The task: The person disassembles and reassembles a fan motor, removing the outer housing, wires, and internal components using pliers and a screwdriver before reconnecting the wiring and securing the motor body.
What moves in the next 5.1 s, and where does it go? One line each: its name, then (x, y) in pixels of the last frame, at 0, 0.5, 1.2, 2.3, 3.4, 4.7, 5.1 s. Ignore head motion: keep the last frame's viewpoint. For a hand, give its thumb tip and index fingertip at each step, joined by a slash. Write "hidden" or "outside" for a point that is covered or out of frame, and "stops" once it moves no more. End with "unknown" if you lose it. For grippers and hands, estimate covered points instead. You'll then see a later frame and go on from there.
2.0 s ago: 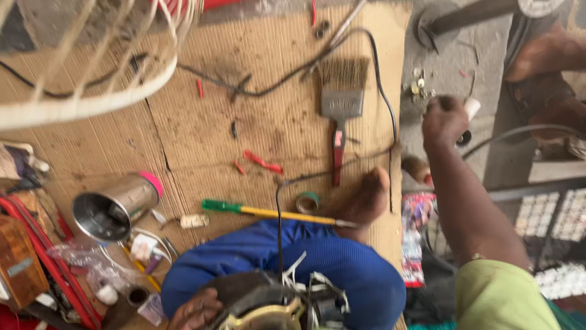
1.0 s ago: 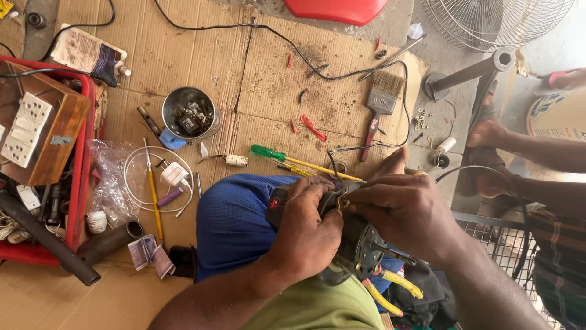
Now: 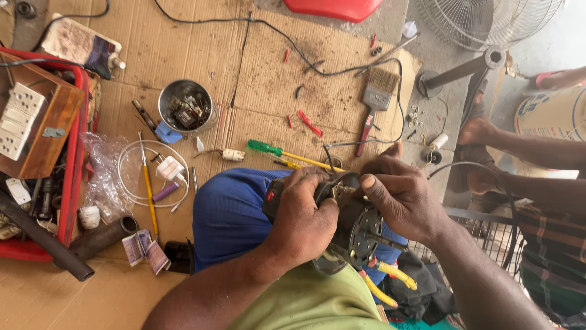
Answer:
black fan motor with housing: (341, 220) (344, 220) (343, 224) (349, 224) (311, 152) (278, 97) (284, 95)
yellow-handled pliers: (380, 275) (380, 275) (380, 275) (380, 275) (380, 275) (379, 279) (387, 183)
left hand: (328, 200)/(332, 184) (327, 197)/(331, 180) (348, 213)/(350, 192) (358, 221)/(360, 198) (308, 141)/(309, 125) (288, 95)/(292, 85) (296, 93)/(300, 85)
right hand: (367, 181)/(358, 180) (381, 179)/(359, 189) (363, 210)/(369, 199) (372, 210)/(381, 212) (332, 210)/(352, 142) (385, 300)/(396, 307) (390, 230)/(382, 207)

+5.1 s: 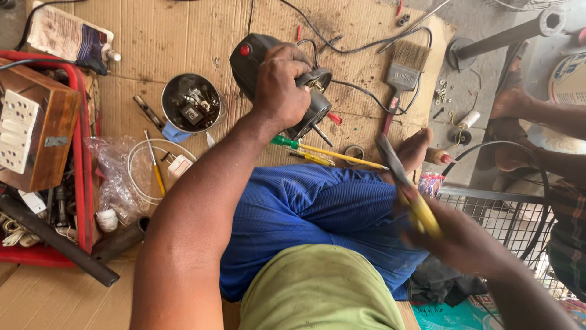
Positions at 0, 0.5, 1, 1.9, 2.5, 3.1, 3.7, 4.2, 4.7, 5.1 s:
black fan motor with housing: (291, 87) (287, 87) (287, 86) (289, 74) (295, 60) (292, 58) (298, 60) (298, 70) (321, 94) (320, 124)
yellow-handled pliers: (408, 188) (358, 110) (351, 122) (368, 108) stops
small roll of green tape: (354, 154) (354, 154) (354, 154) (354, 154) (353, 154) (341, 123) stops
left hand: (304, 84)/(309, 75) (308, 81)/(314, 77) (306, 85)/(314, 79) (294, 53)/(298, 40) (295, 42)/(297, 32) (293, 40)/(294, 25) (296, 46)/(299, 25) (312, 66)/(319, 48) (309, 150)/(288, 54) (331, 160)/(317, 97)
right hand: (410, 233)/(401, 208) (364, 153)/(368, 130) (356, 157)/(368, 146) (362, 141)/(374, 126) (353, 164)/(356, 164) (353, 174)/(357, 170) (353, 145)/(358, 150) (297, 123)/(331, 82) (346, 122)/(346, 110) (347, 115)/(313, 143)

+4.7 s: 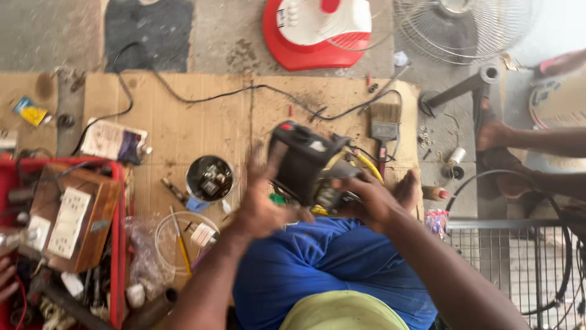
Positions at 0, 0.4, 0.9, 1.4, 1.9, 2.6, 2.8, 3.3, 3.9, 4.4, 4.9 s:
black fan motor with housing: (311, 167) (318, 187) (310, 177) (317, 166) (323, 164) (325, 174) (318, 179) (306, 185) (300, 188) (304, 186) (293, 177)
left hand: (311, 214)/(279, 147) (334, 216)/(312, 166) (312, 179)/(309, 151) (311, 166)/(297, 145) (317, 167)/(300, 145) (329, 188)/(316, 157) (325, 190)/(307, 158) (316, 191)/(286, 180) (313, 184)/(270, 170) (312, 185)/(272, 171) (302, 174)/(277, 166)
right hand: (337, 184)/(338, 171) (338, 176)/(316, 205) (344, 173)/(327, 203) (441, 142)/(442, 137) (437, 134)/(439, 133) (331, 148)/(329, 148) (323, 155)/(322, 154) (299, 158)/(299, 156) (281, 183)/(282, 178) (279, 182)/(289, 179) (294, 157)/(293, 148)

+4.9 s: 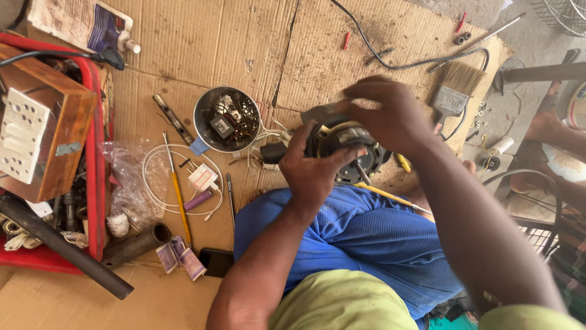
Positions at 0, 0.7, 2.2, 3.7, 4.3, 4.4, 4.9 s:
black fan motor with housing: (342, 143) (357, 138) (360, 135) (378, 140) (390, 136) (389, 136) (385, 138)
left hand: (360, 150)/(329, 122) (320, 121)/(322, 110) (319, 122)/(317, 119) (353, 127)/(353, 106) (365, 125)/(363, 104) (365, 124)/(362, 103) (363, 122)/(350, 92)
right hand: (352, 116)/(353, 101) (332, 150)/(380, 119) (333, 153)/(376, 113) (495, 134)/(503, 130) (519, 131)/(519, 128) (534, 131)/(534, 125) (438, 127)/(432, 117)

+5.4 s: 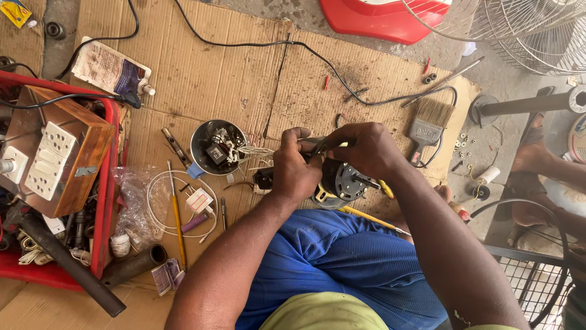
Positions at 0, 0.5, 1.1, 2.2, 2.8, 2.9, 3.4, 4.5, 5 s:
black fan motor with housing: (337, 174) (346, 170) (360, 161) (369, 167) (353, 172) (351, 173) (359, 167) stops
left hand: (320, 154)/(307, 133) (324, 157)/(314, 131) (336, 157)/(325, 131) (341, 154)/(333, 122) (343, 156)/(329, 126) (343, 156)/(329, 127) (340, 149)/(335, 119) (340, 147)/(333, 115) (339, 147)/(331, 117)
right hand: (333, 155)/(327, 143) (335, 155)/(337, 144) (492, 156)/(497, 153) (397, 154)/(394, 139) (355, 159)/(355, 152) (354, 159)/(354, 153) (358, 149)/(361, 146) (355, 147)/(353, 143) (358, 141)/(361, 138)

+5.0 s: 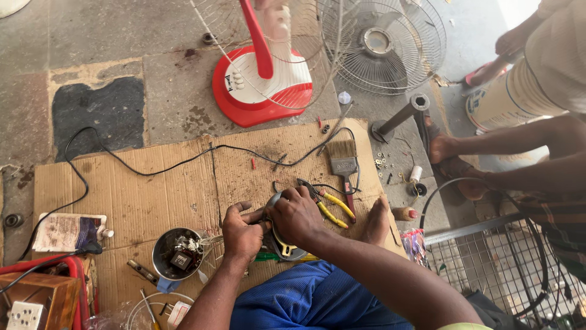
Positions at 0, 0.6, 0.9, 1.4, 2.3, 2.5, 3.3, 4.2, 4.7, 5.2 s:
black fan motor with housing: (286, 227) (294, 228) (292, 228) (288, 231) (279, 227) (287, 229) (287, 231) (284, 227) (281, 232) (275, 252)
left hand: (266, 223)/(250, 205) (269, 221)/(250, 203) (270, 217)/(254, 201) (270, 225)/(254, 208) (265, 225)/(254, 208) (264, 229)/(253, 212) (262, 233)/(258, 228) (256, 215)/(252, 214) (262, 218)/(258, 214) (264, 249)/(261, 239)
right hand: (272, 211)/(276, 208) (281, 203)/(291, 182) (275, 208)/(290, 178) (279, 218)/(277, 210) (274, 216)/(276, 214) (293, 197)/(288, 191) (380, 167)/(388, 165) (385, 172)/(388, 172) (369, 178)/(366, 174) (322, 210)/(319, 204)

